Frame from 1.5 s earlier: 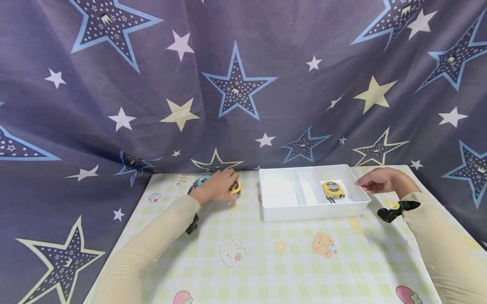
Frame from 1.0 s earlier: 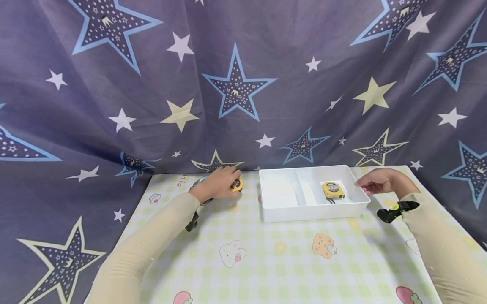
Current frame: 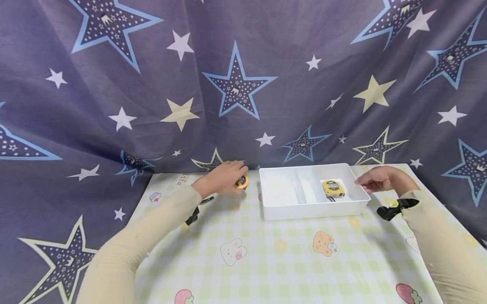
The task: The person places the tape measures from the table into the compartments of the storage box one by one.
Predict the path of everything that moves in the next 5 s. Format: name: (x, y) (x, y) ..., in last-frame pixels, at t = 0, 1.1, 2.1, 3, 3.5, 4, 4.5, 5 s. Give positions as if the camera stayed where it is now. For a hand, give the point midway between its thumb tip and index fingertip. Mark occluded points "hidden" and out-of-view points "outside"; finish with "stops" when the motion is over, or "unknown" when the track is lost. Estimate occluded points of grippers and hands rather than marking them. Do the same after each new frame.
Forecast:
small orange-yellow tape measure: (241, 182) (268, 169) (298, 167) (314, 171) (319, 171) (319, 175) (315, 178) (314, 179)
left hand: (238, 181) (264, 168) (294, 167) (309, 170) (314, 170) (314, 174) (311, 176) (310, 177)

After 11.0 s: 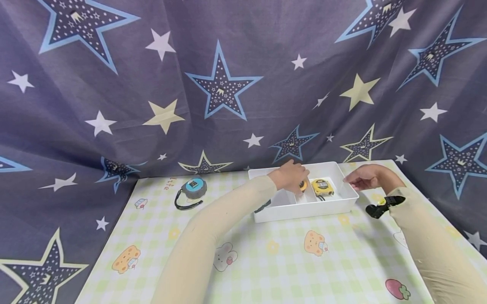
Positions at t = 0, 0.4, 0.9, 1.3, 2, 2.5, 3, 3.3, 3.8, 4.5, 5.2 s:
left hand: (297, 184) (297, 183) (298, 182) (298, 180) (296, 169) (283, 153) (259, 149) (246, 147) (224, 155) (201, 168) (194, 177)

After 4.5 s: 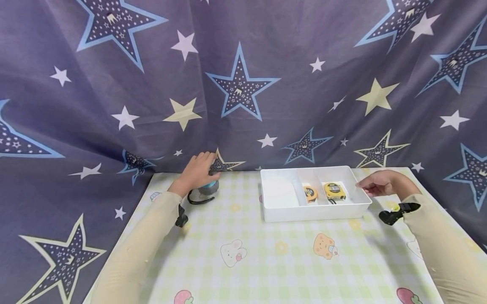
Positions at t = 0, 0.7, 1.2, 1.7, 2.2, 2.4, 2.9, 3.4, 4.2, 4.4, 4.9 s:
left hand: (215, 166) (208, 174) (207, 177) (207, 179) (206, 180) (207, 180) (207, 179) (208, 181) (210, 183) stops

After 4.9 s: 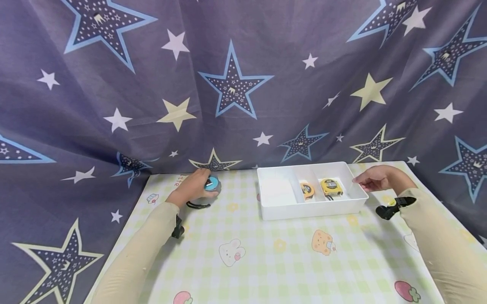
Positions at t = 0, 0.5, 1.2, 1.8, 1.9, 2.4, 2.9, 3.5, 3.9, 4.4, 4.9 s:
blue and gray tape measure: (212, 184) (216, 182) (221, 179) (222, 177) (223, 177) (229, 174) (235, 169) (249, 158) (264, 152) (283, 156) (284, 172)
left hand: (210, 183) (214, 180) (220, 179) (222, 178) (222, 178) (225, 176) (232, 172) (245, 161) (260, 156) (277, 159) (279, 174)

